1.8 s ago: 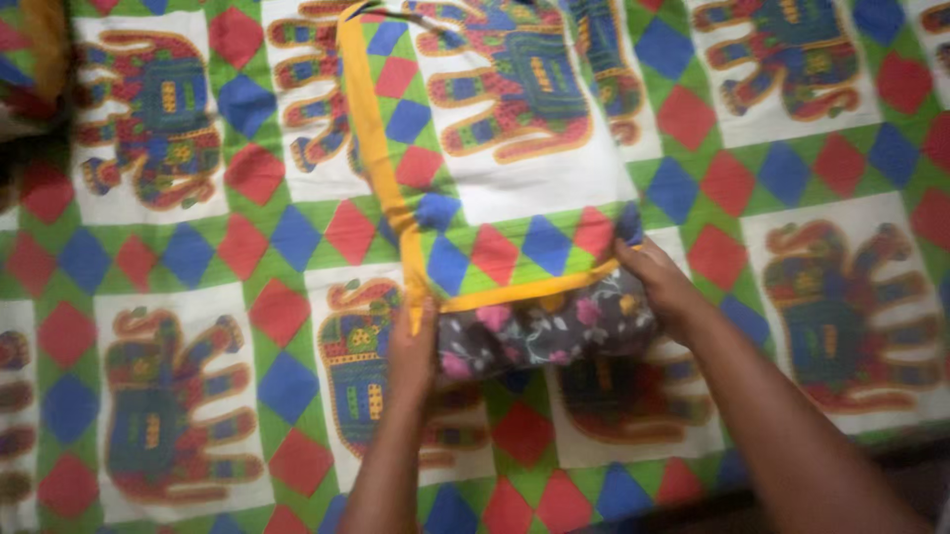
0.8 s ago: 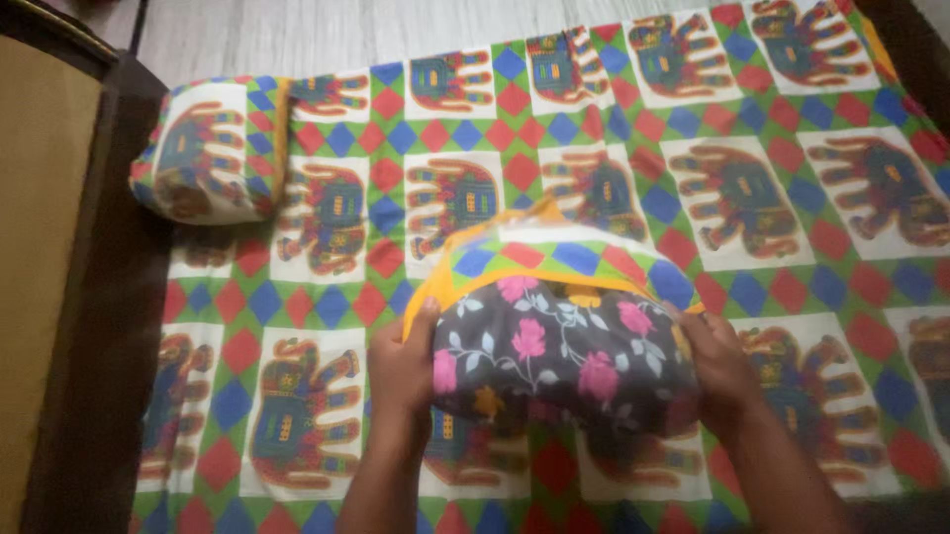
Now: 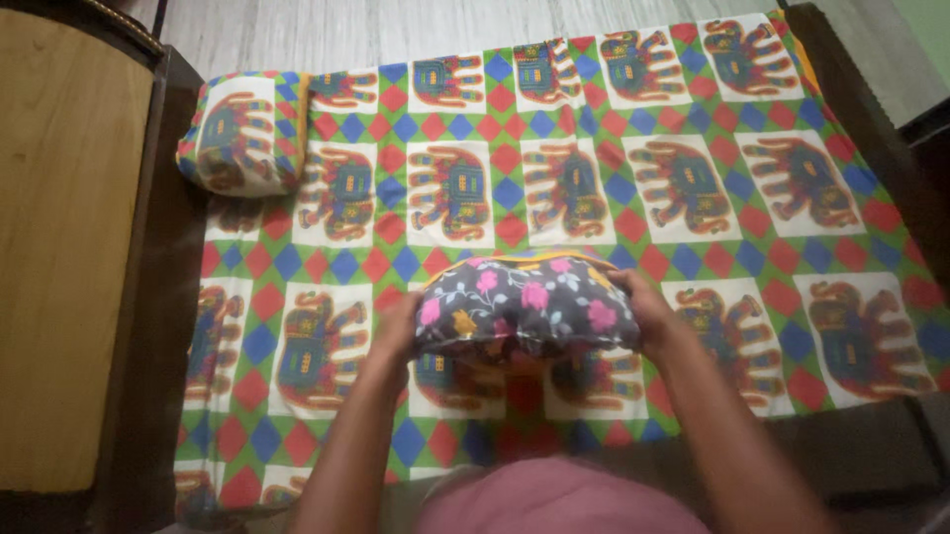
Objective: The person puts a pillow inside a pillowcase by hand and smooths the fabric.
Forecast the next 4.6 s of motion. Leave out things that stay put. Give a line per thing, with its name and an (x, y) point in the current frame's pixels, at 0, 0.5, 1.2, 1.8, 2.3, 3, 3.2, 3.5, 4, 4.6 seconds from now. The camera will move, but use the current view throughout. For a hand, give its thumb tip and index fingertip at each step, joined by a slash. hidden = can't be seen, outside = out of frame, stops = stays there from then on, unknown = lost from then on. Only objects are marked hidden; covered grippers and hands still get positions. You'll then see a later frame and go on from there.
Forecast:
dark floral pillow: (527, 309) (510, 301) (509, 302) (504, 288) (576, 300) (587, 299) (543, 294) (609, 308) (621, 306) (525, 316)
elephant-print pillowcase with yellow trim: (522, 260) (509, 350) (512, 359) (506, 346) (494, 345) (482, 356) (425, 348) (420, 342) (451, 352) (508, 361)
left hand: (418, 292)/(436, 305) (432, 307)/(393, 295) (463, 334)/(468, 319) (429, 293)/(440, 294) (436, 290)/(450, 302) (466, 252)/(483, 267) (483, 221)/(499, 253) (537, 228)/(550, 223) (583, 233)/(589, 278) (415, 286)/(442, 290)
right hand: (612, 275)/(582, 264) (600, 271)/(578, 269) (600, 293)/(629, 270) (540, 275)/(577, 248) (504, 324)/(491, 274) (496, 311)/(501, 282) (506, 284)/(510, 276) (521, 229)/(505, 247) (536, 243)/(504, 247) (538, 307)/(540, 272)

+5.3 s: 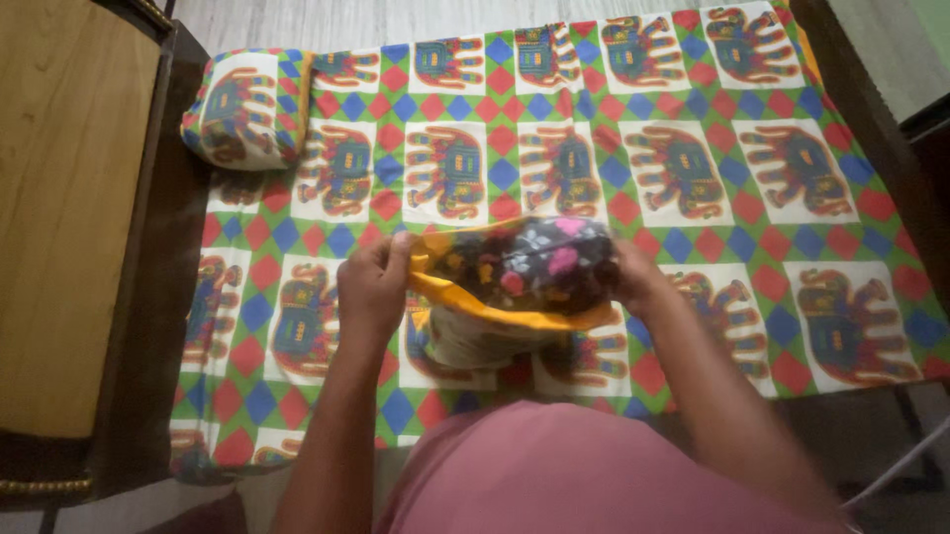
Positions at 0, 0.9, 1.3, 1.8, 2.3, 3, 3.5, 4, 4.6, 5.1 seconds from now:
dark floral pillow: (537, 264) (508, 267) (531, 275) (550, 274) (543, 263) (504, 290) (496, 302) (487, 272) (559, 280) (492, 289)
elephant-print pillowcase with yellow trim: (497, 311) (493, 297) (491, 307) (510, 294) (510, 289) (500, 313) (503, 316) (508, 300) (504, 306) (495, 319)
left hand: (404, 235)/(412, 249) (545, 284)/(555, 242) (563, 308)/(564, 295) (573, 290)/(572, 279) (546, 270)/(563, 257) (443, 318)/(446, 318) (457, 303)/(461, 286) (443, 277)/(426, 285) (500, 277)/(509, 253) (422, 298)/(415, 271)
right hand: (597, 228)/(576, 236) (585, 232)/(578, 233) (577, 207)/(584, 202) (596, 178)/(601, 170) (609, 166)/(619, 153) (565, 208)/(569, 197) (512, 318)/(504, 293) (513, 270)/(497, 256) (475, 291)/(461, 269) (528, 300)/(526, 273)

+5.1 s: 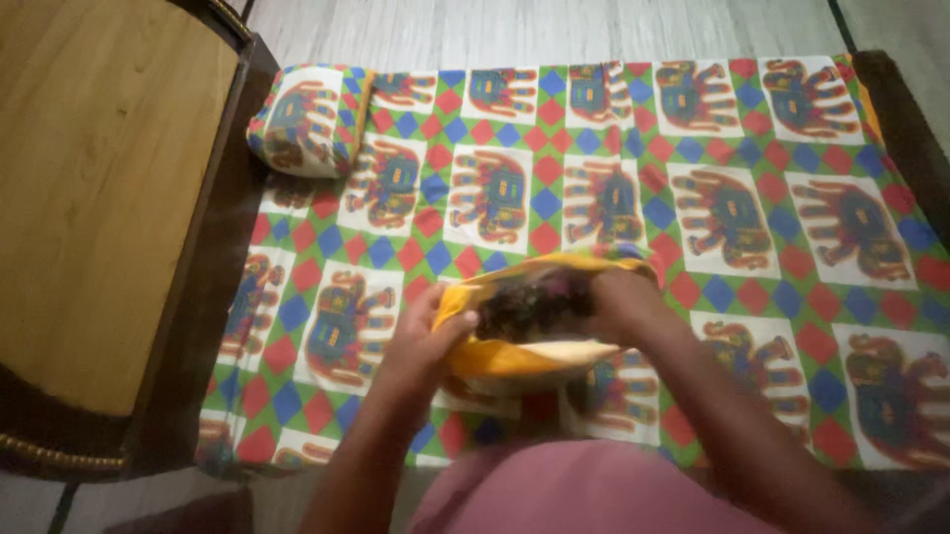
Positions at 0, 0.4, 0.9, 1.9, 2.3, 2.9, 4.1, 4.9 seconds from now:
dark floral pillow: (531, 307) (534, 314) (557, 312) (600, 301) (582, 306) (565, 322) hidden hidden
elephant-print pillowcase with yellow trim: (531, 338) (533, 329) (548, 334) (555, 334) (564, 324) (568, 331) (557, 330) (536, 349)
left hand: (466, 310)/(459, 282) (458, 321)/(460, 309) (437, 322)/(413, 292) (619, 311)/(614, 287) (605, 308)/(608, 295) (556, 366)/(533, 363) (455, 376)/(432, 331) (430, 313)/(435, 299)
right hand: (564, 321)/(564, 294) (640, 279)/(652, 249) (668, 257)/(658, 253) (624, 266)/(623, 241) (657, 259)/(666, 235) (689, 237)/(691, 218) (661, 366)/(646, 270) (643, 288)/(631, 289)

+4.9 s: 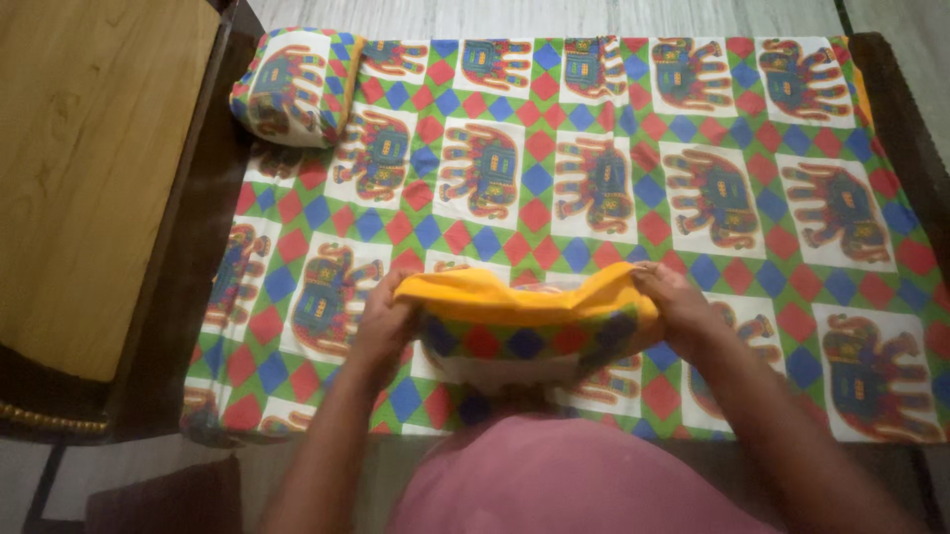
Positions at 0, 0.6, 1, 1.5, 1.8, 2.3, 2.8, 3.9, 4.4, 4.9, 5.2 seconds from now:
elephant-print pillowcase with yellow trim: (527, 329) (531, 338) (480, 340) (501, 354) (500, 352) (514, 349) (523, 347) (534, 262) (530, 248) (535, 228) (529, 234)
left hand: (421, 290)/(426, 277) (447, 311)/(446, 299) (375, 288)/(356, 288) (405, 327)/(384, 314) (408, 309)/(389, 297) (411, 356)/(406, 324) (439, 393)/(444, 321) (493, 206)/(479, 212) (573, 190)/(551, 191) (541, 209)/(527, 186) (504, 199)/(480, 179)
right hand: (636, 271)/(625, 272) (626, 289)/(609, 287) (582, 315)/(562, 323) (588, 291)/(591, 274) (588, 295)/(584, 284) (594, 304)/(590, 272) (619, 384)/(583, 301) (626, 271)/(616, 275) (604, 292)/(573, 294) (613, 277)/(647, 259) (550, 230)/(571, 196)

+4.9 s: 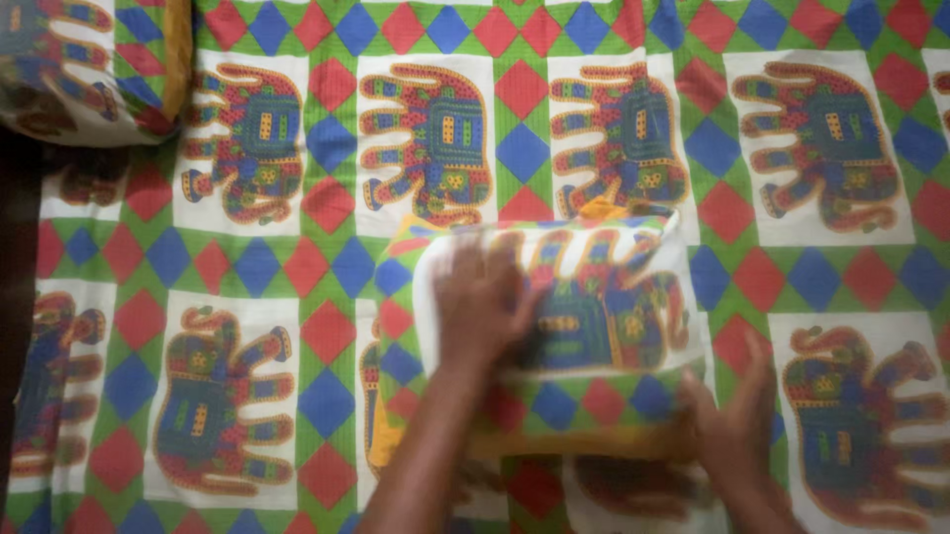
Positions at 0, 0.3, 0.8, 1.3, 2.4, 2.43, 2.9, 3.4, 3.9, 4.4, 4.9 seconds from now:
elephant-print pillowcase with yellow trim: (537, 329) (526, 322) (527, 330) (528, 330) (531, 336) (530, 336) (486, 324) (321, 297) (158, 287) (118, 285) (116, 290)
left hand: (546, 285)/(509, 238) (465, 259)/(412, 217) (481, 297)/(433, 251) (483, 280)/(436, 241) (389, 332)/(412, 330) (388, 332)/(412, 329) (319, 354)/(350, 339) (112, 405)/(173, 376) outside/(45, 416) outside/(28, 419) (22, 447)/(82, 410)
right hand: (688, 379)/(750, 340) (562, 303)/(595, 229) (575, 341)/(611, 270) (572, 324)/(605, 258) (653, 319)/(645, 322) (653, 320)/(646, 322) (614, 286)/(614, 281) (402, 206)/(428, 205) (143, 172)/(188, 174) (111, 174)/(128, 169) (16, 183)/(57, 185)

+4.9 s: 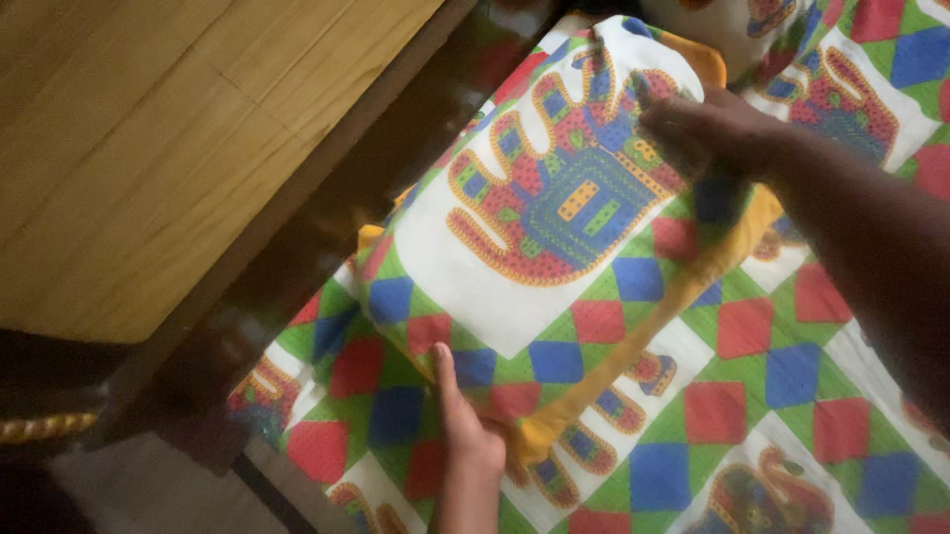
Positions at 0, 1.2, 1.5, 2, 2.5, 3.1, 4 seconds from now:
elephant-print pillowcase with yellow trim: (561, 237) (535, 249) stops
left hand: (435, 353)/(466, 333) (565, 280)/(512, 206) (567, 280)/(508, 205) (737, 346)/(671, 242) outside unknown
right hand: (655, 112)/(655, 128) (574, 235)/(603, 146) (599, 257)/(632, 160) (805, 364)/(914, 265) outside unknown

